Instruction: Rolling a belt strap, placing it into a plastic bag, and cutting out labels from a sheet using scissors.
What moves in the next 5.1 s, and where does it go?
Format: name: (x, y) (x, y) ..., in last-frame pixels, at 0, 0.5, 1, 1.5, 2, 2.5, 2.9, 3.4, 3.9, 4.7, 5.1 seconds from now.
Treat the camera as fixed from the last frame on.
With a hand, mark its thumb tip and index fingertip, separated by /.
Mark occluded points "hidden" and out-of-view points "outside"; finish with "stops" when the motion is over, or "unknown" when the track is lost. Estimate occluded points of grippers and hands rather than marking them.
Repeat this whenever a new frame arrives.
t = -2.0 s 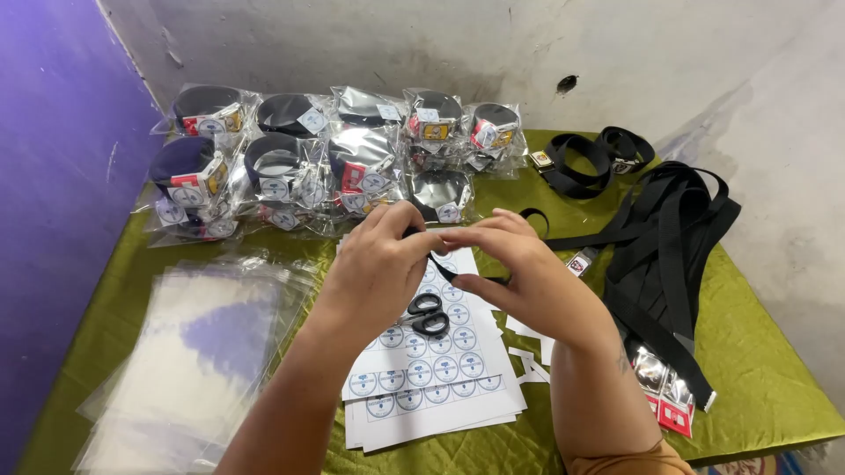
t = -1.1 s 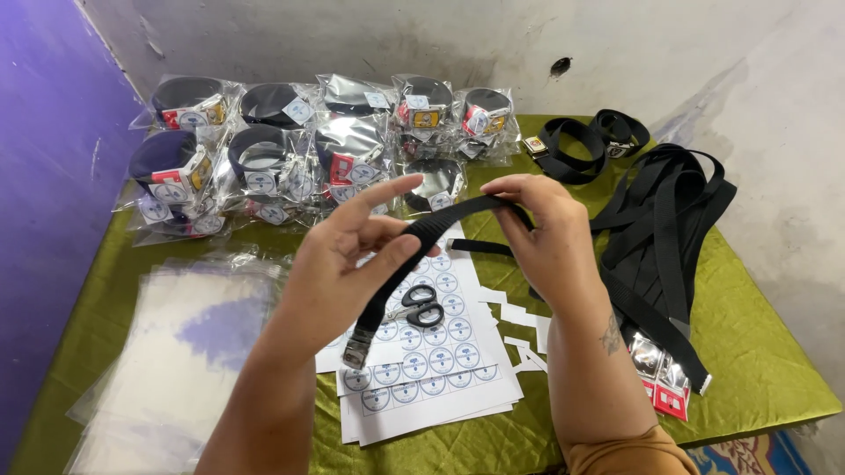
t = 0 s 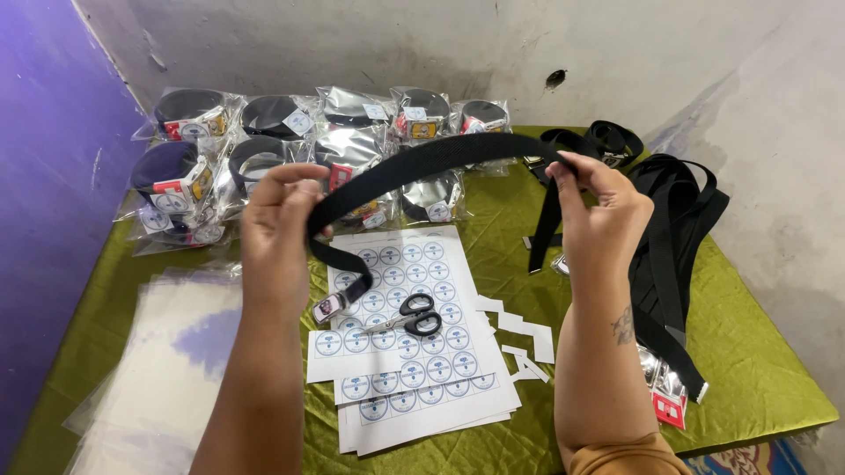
black belt with metal buckle: (429, 156) (420, 306) (431, 310) (419, 301) (412, 295) (416, 321) (412, 310) (411, 313) (411, 304) (429, 323) (421, 316)
left hand: (311, 187)/(322, 175) (428, 276)/(419, 278) (431, 345)/(400, 340) (403, 320)/(393, 310) (405, 304)/(397, 259) (417, 253)/(420, 245) (421, 259)/(427, 252) (433, 267)/(432, 266) (425, 262)/(427, 260) (441, 307)/(445, 292) (430, 272)/(427, 255)
right hand: (557, 167)/(555, 157) (439, 250)/(423, 245) (455, 222)/(458, 213) (522, 182)/(527, 182) (500, 207)/(485, 212) (439, 259)/(419, 278) (466, 223)/(457, 214) (463, 235)/(463, 228) (466, 229)/(449, 219) (474, 221)/(473, 223) (443, 257)/(441, 239)

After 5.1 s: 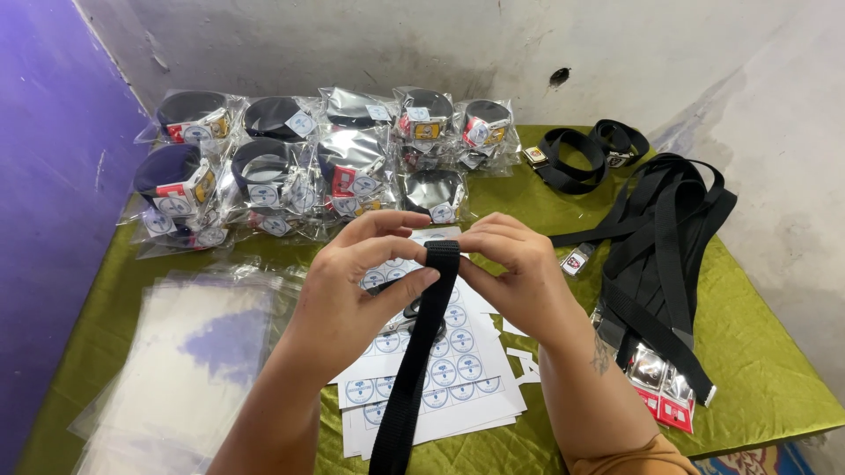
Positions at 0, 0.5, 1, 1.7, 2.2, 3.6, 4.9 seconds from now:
black belt with metal buckle: (425, 323) (424, 319) (404, 315) (407, 314) (423, 330) (414, 318) (426, 290)
left hand: (433, 279)/(431, 261) (422, 260)/(419, 247) (394, 242)/(394, 234) (395, 239)/(384, 229) (433, 295)/(434, 242) (411, 252)/(389, 226) (421, 264)/(415, 254)
right hand: (447, 263)/(444, 245) (441, 292)/(437, 284) (432, 286)/(417, 234) (423, 279)/(415, 275) (447, 258)/(448, 250) (429, 283)/(415, 270) (448, 261)/(447, 242)

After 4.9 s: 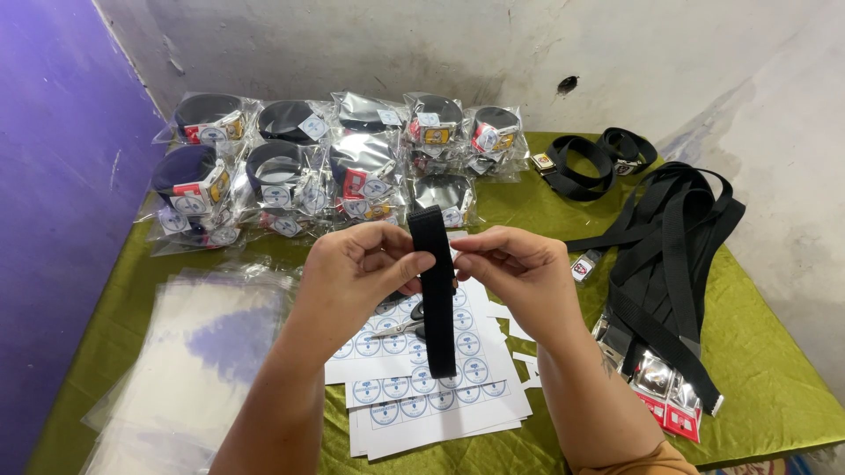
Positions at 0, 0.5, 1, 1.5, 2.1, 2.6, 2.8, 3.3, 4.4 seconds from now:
black belt with metal buckle: (436, 290) (427, 288) (440, 291) (452, 289) (444, 282) (437, 274) (439, 283) (447, 290) (464, 272)
left hand: (432, 264)/(426, 255) (417, 250)/(401, 221) (451, 303)/(438, 254) (450, 295)/(434, 262) (443, 279)/(442, 265) (428, 253)/(421, 228) (429, 254)/(420, 221) (457, 295)/(449, 249) (465, 289)/(465, 285)
right hand: (458, 262)/(457, 243) (445, 268)/(428, 264) (455, 269)/(449, 252) (459, 271)/(458, 256) (470, 257)/(473, 220) (455, 270)/(441, 263) (457, 276)/(442, 265) (466, 266)/(463, 248) (486, 290)/(445, 221)

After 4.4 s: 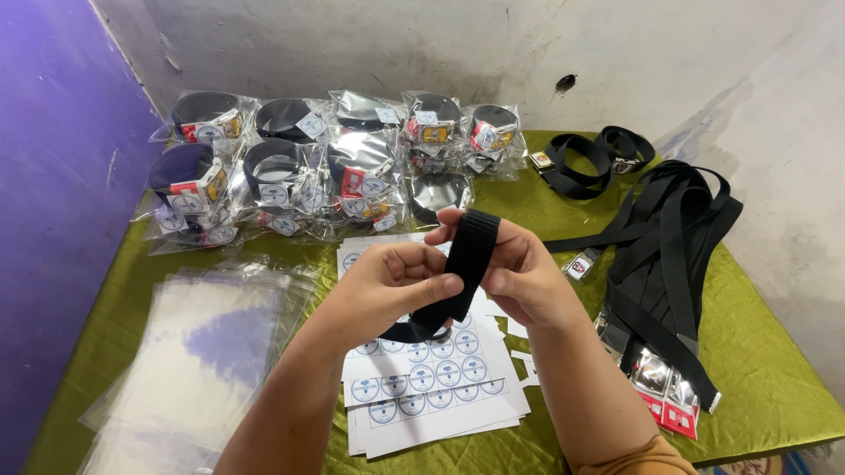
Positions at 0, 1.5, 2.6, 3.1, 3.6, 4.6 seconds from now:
black belt with metal buckle: (462, 270) (427, 257) (478, 303) (452, 263) (415, 257) (404, 275)
left hand: (463, 287)/(463, 283) (426, 237)/(437, 224) (481, 307)/(473, 326) (446, 268)/(455, 273) (423, 237)/(421, 266) (414, 216)/(385, 261)
right hand: (484, 288)/(443, 219) (452, 243)/(452, 232) (543, 248)/(473, 280) (502, 222)/(476, 194) (433, 256)/(428, 238) (405, 282)/(417, 249)

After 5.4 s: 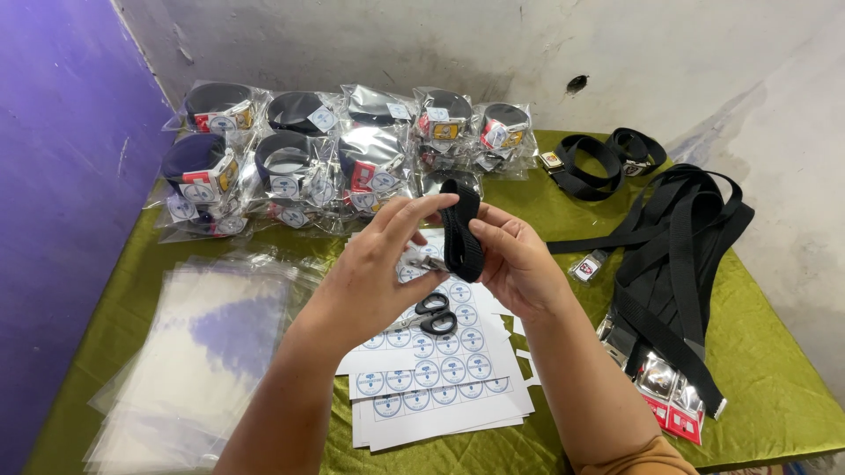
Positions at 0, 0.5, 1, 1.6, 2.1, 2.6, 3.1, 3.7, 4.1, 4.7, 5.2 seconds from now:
black belt with metal buckle: (459, 234) (453, 252) (444, 250) (481, 286) (470, 272) (458, 273) stops
black-handled scissors: (426, 318) (426, 318) (426, 318) (426, 318) (438, 319) (455, 339) stops
clear plastic bag: (205, 356) (205, 356) (205, 356) (205, 356) (205, 356) (205, 356) (205, 356) (207, 352) (236, 330) (216, 319) (230, 308)
left hand: (437, 277)/(451, 199) (444, 277)/(451, 235) (437, 270)/(448, 239) (459, 305)/(482, 268) (425, 336)/(418, 307) (420, 303)/(427, 278) (270, 297)/(236, 272) (270, 310)/(265, 306) (292, 297)/(297, 293) (250, 302)/(252, 295) (285, 298)/(287, 292)
right hand: (469, 223)/(451, 205) (462, 236)/(440, 212) (445, 265)/(440, 216) (467, 307)/(475, 283) (473, 292)/(484, 252) (471, 294)/(462, 254) (462, 299)/(458, 263) stops

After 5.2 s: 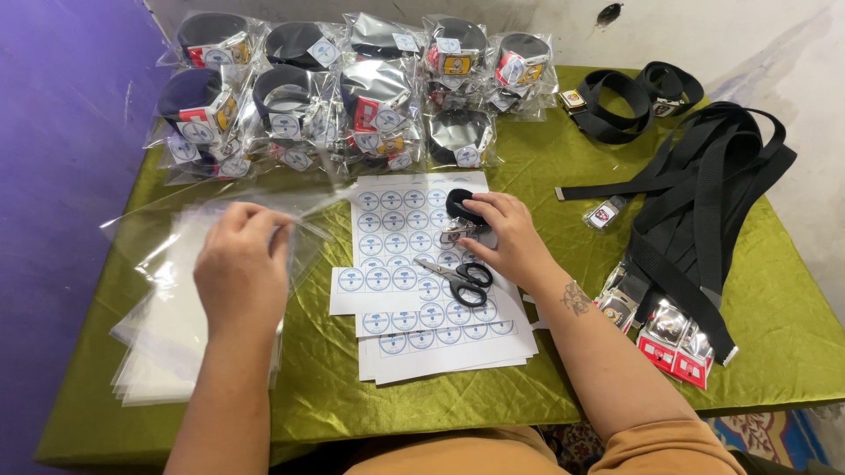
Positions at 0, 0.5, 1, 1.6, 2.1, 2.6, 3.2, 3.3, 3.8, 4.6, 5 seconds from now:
black-handled scissors: (459, 280) (459, 280) (459, 280) (477, 264) (517, 273) stops
clear plastic bag: (224, 237) (360, 257) (355, 261) (352, 252) (359, 254) (360, 238) (373, 227) (375, 224) (384, 237) (387, 242) (382, 230)
left hand: (284, 233)/(285, 227) (418, 266)/(408, 249) (420, 255)/(417, 255) (397, 255)/(403, 223) (423, 259)/(425, 238) (416, 256)/(427, 228) (432, 263)/(445, 248) (437, 266)/(451, 253) (328, 180)/(296, 151) (396, 238)/(384, 191) (420, 254)/(423, 241)
right hand: (461, 242)/(463, 204) (460, 238)/(463, 208) (452, 237)/(454, 206) (472, 272)/(463, 250) (428, 258)/(425, 256) (439, 257)/(435, 245) (425, 279)/(427, 275) (412, 272)/(413, 268) (407, 280)/(394, 266) (403, 304)/(384, 265) (417, 279)/(410, 249)

